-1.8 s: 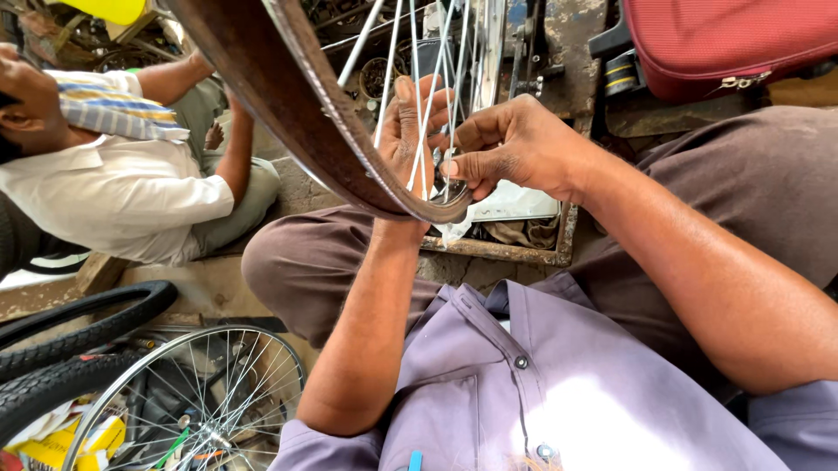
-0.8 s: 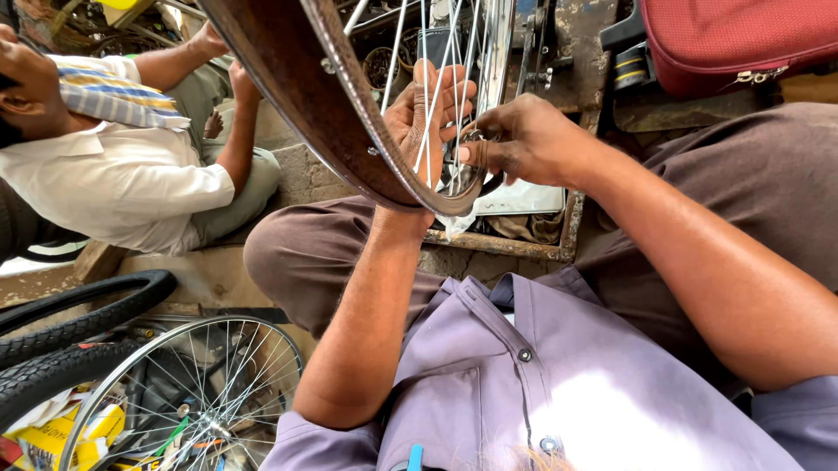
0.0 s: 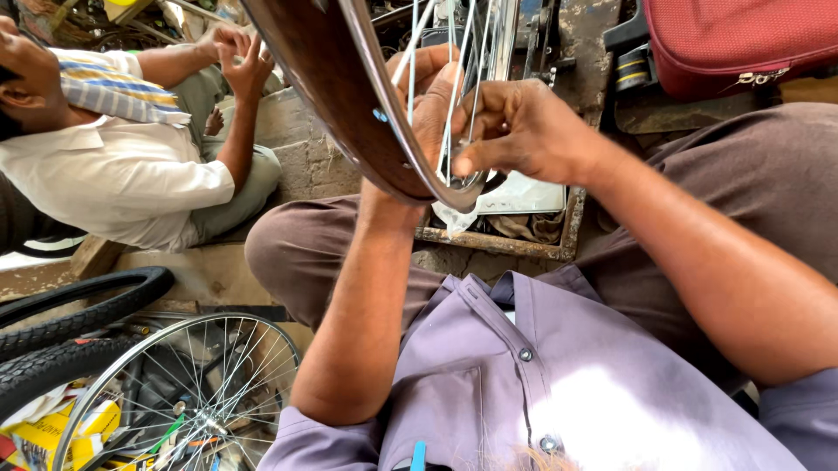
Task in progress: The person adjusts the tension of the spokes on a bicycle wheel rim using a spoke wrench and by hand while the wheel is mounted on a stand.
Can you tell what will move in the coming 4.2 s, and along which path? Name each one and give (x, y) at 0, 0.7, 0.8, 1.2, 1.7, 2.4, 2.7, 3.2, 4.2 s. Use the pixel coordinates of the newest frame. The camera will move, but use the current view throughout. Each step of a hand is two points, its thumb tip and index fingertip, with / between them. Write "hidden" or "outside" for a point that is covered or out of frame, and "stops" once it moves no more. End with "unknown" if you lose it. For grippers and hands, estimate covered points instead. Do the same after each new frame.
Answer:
rusty spoked bicycle wheel rim: (386, 98) (378, 103) (374, 102) (373, 104) (378, 97) (383, 97) (378, 99) (373, 103) (349, 97)
small round metal spoke wrench: (458, 160) (474, 137) (472, 131) (460, 141) (456, 151) (458, 149) (480, 104) (467, 133) (453, 139)
left hand: (449, 71)/(453, 59) (452, 76)/(463, 78) (452, 75)/(462, 79) (449, 72)/(459, 79) (441, 65)/(447, 65) (446, 63)/(449, 60) (440, 62)/(450, 65) (440, 63)/(444, 60) (435, 48)/(440, 42)
right hand: (462, 165)/(456, 135) (478, 139)/(468, 117) (474, 139)/(468, 117) (459, 145)/(462, 105) (457, 163)/(441, 139) (462, 157)/(472, 137) (487, 97)/(484, 80) (460, 134)/(462, 131) (435, 153)/(460, 104)

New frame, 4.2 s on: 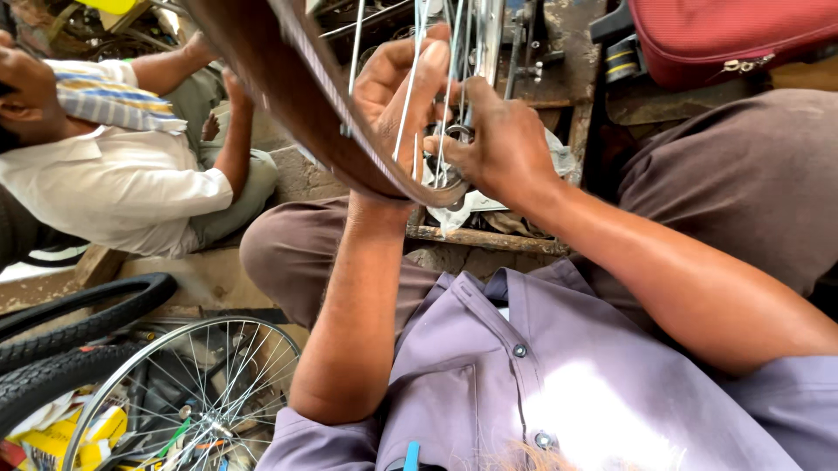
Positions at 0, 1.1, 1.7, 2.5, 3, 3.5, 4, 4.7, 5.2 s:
rusty spoked bicycle wheel rim: (351, 94) (373, 99) (387, 102) (383, 91) (398, 96) (471, 91) (488, 89) (496, 92) (464, 91)
small round metal spoke wrench: (454, 137) (471, 138) (478, 125) (448, 150) (470, 133) hidden hidden hidden hidden
left hand: (436, 45)/(442, 40) (436, 36)/(454, 36) (438, 39)/(458, 39) (422, 31)/(434, 10) (436, 91)/(438, 21) (453, 51)/(459, 30) (460, 50)/(452, 10) (477, 39)/(503, 36) (452, 80)/(475, 78)
right hand: (436, 152)/(461, 103) (477, 140)/(467, 128) (471, 121)/(469, 110) (448, 142)/(435, 89) (461, 132)/(468, 71) (478, 114)/(464, 94) (508, 74)/(499, 65) (537, 98)/(540, 73) (478, 132)/(466, 121)

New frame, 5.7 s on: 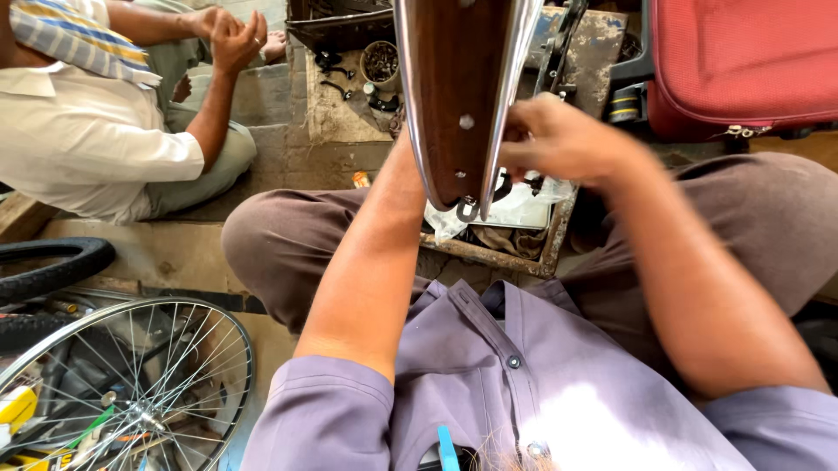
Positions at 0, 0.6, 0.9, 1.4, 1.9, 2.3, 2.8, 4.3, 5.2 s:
rusty spoked bicycle wheel rim: (465, 98) (481, 98) (498, 96) (492, 93) (461, 96) (461, 98) (444, 107) (447, 106) (434, 76)
small round metal spoke wrench: hidden hidden hidden (606, 91) (561, 149) (536, 182) hidden (557, 107) (492, 138)
left hand: (471, 75)/(490, 83) (476, 66)/(496, 80) (480, 56)/(504, 65) (488, 44)/(497, 44) (466, 54)/(487, 49) (436, 102)/(427, 79) (438, 195)/(450, 170) (447, 203)/(441, 182) (473, 112)/(481, 128)
right hand: (500, 157)/(496, 147) (494, 179)/(490, 156) (536, 127)/(515, 113) (578, 49)/(580, 44) (528, 182)/(536, 164) (534, 201)/(535, 167) (539, 184)/(541, 166) (553, 105)/(540, 84) (497, 136)/(487, 117)

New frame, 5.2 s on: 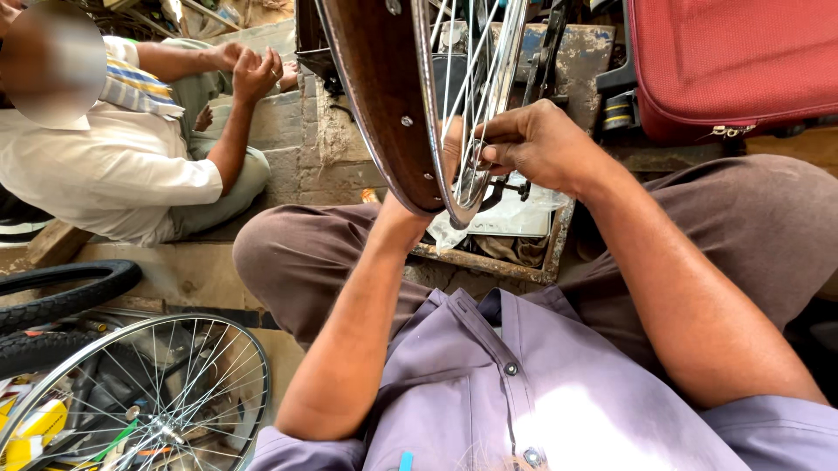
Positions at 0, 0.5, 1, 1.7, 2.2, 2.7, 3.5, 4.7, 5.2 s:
rusty spoked bicycle wheel rim: (419, 105) (432, 86) (426, 97) (455, 111) (443, 105) (433, 100) (451, 71) (471, 131) (483, 110)
small round metal spoke wrench: (479, 157) (481, 162) (502, 116) (534, 87) (512, 119) (488, 173) (483, 185) hidden (541, 88)
left hand: (456, 134)/(466, 148) (467, 146)/(466, 130) (463, 127)/(464, 95) (512, 85)/(498, 102) (462, 57)/(482, 29) (460, 157)/(466, 145) (469, 167)/(458, 164) (445, 37)/(439, 64) (431, 123)/(421, 131)
right hand: (483, 154)/(473, 138) (488, 170)/(475, 153) (508, 115)/(501, 96) (539, 84)/(535, 67) (516, 116)/(515, 99) (494, 169)/(486, 158) (483, 183)/(477, 179) (500, 134)/(488, 115) (536, 73)/(542, 61)

